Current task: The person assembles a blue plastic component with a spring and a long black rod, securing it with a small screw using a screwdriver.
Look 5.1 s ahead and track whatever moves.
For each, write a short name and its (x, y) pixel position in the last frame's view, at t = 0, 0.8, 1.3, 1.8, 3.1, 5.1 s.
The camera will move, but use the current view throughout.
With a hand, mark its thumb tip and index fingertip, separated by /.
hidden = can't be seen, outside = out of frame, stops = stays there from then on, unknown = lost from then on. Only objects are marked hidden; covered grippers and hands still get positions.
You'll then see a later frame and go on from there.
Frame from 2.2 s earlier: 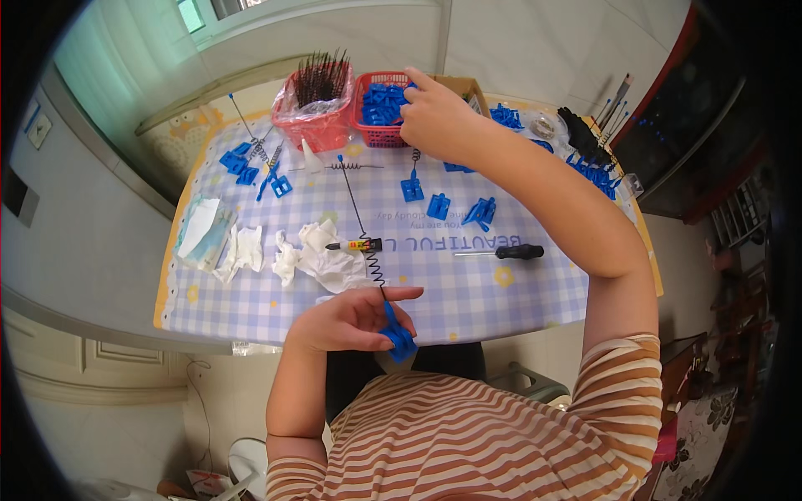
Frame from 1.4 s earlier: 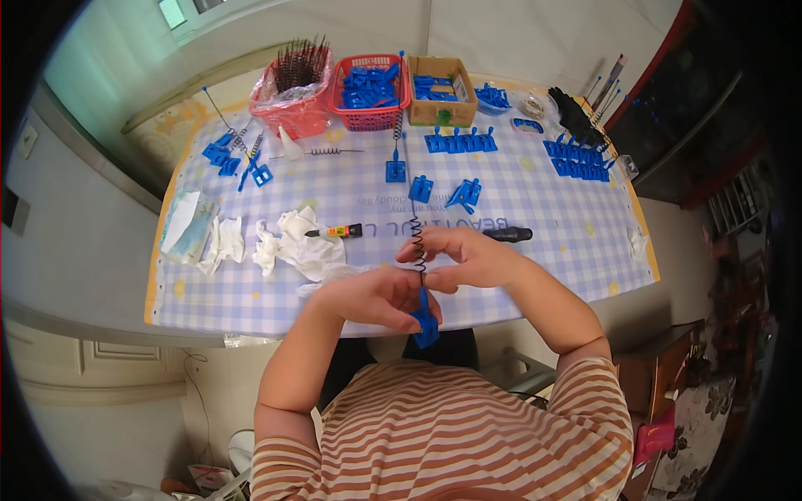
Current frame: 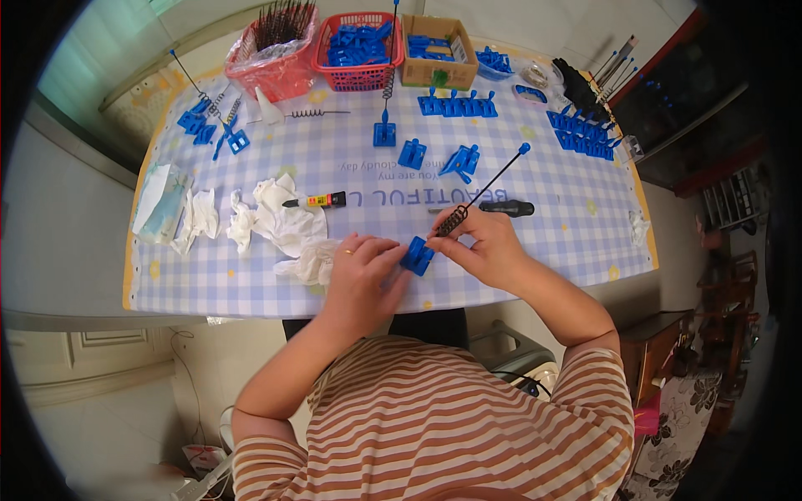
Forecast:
blue plastic base with spring and black rod: (419, 256) (416, 255) (414, 247) (416, 245) (401, 241) hidden
black-handled screwdriver: (494, 207) (494, 207) (494, 207) (486, 208) hidden (464, 264)
left hand: (403, 275)/(407, 251) (417, 265)/(411, 242) (417, 259)/(410, 245) (418, 254)/(404, 252) (402, 247)/(386, 250) unknown
right hand: (435, 246)/(438, 231) (424, 254)/(433, 232) (419, 257)/(424, 236) (497, 223)/(492, 199) unknown

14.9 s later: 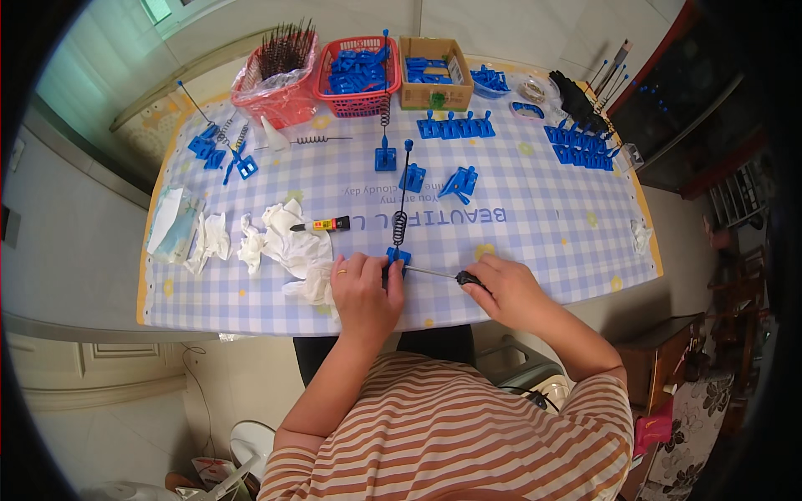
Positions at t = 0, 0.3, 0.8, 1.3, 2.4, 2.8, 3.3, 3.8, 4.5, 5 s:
blue plastic base with spring and black rod: (399, 257) (398, 257) (398, 257) (398, 258) (399, 257) (400, 254) (412, 246) (405, 245) (404, 243) (420, 236)
black-handled screwdriver: (465, 278) (464, 281) (463, 279) (465, 278) (465, 278) (469, 259) (465, 261) (474, 252) (516, 243) (516, 243)
left hand: (398, 265)/(387, 266) (398, 265)/(387, 266) (396, 266)/(386, 268) (396, 268)/(385, 268) (399, 266)/(389, 268) (399, 271)/(385, 250) (412, 262)/(400, 239) (411, 253)/(402, 236) (409, 253)/(398, 238) (431, 263)/(410, 210)
right hand: (468, 292)/(468, 275) (466, 289)/(469, 269) (460, 293)/(470, 277) (462, 291)/(468, 273) (462, 289)/(473, 279) (468, 271)/(475, 255) (465, 271)/(469, 255) (475, 264)/(474, 247) (429, 244)/(433, 217) (456, 213)/(442, 198)

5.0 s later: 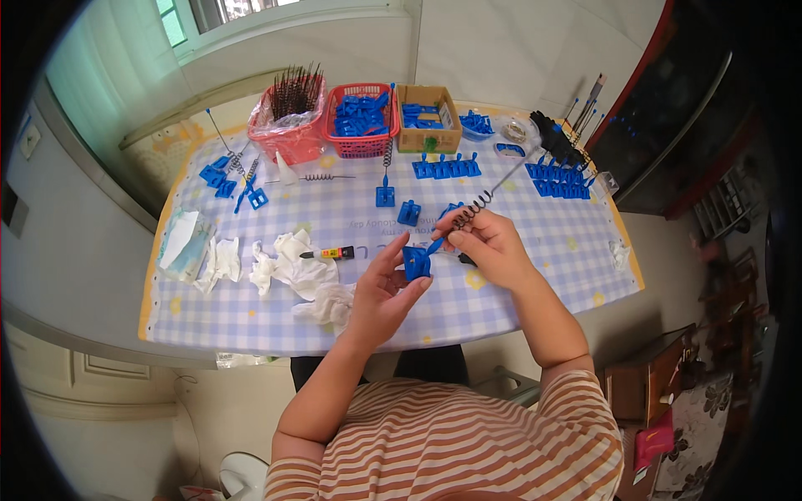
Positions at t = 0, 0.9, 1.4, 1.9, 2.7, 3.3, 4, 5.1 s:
blue plastic base with spring and black rod: (419, 261) (427, 277) (427, 278) (434, 275) (448, 274) (597, 216) (591, 207) (590, 205)
left hand: (428, 284)/(409, 238) (439, 294)/(430, 258) (435, 296)/(424, 262) (446, 293)/(435, 258) (446, 290)/(432, 260) (399, 305)/(400, 278) (394, 303)/(397, 282) (406, 304)/(410, 291)
right hand: (449, 239)/(437, 227) (432, 276)/(439, 262) (433, 281)/(435, 268) (439, 274)/(444, 263) (440, 274)/(440, 260) (598, 210)/(601, 206) (592, 203)/(595, 195) (384, 175)/(388, 167)

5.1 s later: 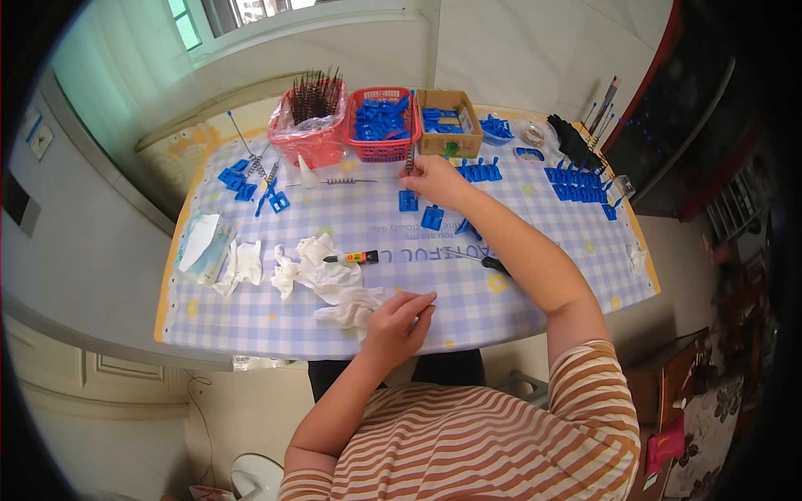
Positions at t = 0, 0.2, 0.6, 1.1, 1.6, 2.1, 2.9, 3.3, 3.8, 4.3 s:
blue plastic base with spring and black rod: (409, 199) (396, 202) (422, 257) (428, 281) (426, 287) (421, 302) (425, 300) (419, 294) stops
black-handled screwdriver: (489, 262) (489, 262) (489, 262) (489, 262) (489, 262) (489, 262) (489, 262) (489, 262) (489, 264) (484, 290)
left hand: (428, 309)/(432, 295) (420, 303)/(422, 287) (416, 288)/(398, 257) (429, 296)/(418, 266) (423, 302)/(409, 273) (427, 310)/(425, 285) (427, 312)/(428, 295) (421, 300)/(423, 287) (418, 293)/(421, 283) (413, 291)/(414, 281)
right hand: (404, 180)/(407, 172) (411, 181)/(409, 183) (450, 230)/(440, 233) (439, 263)/(433, 262) (425, 275)/(437, 268) (428, 288)/(431, 280) (431, 291)/(430, 283) (474, 271)/(474, 262) (496, 277)/(495, 258) (491, 302)/(485, 287)

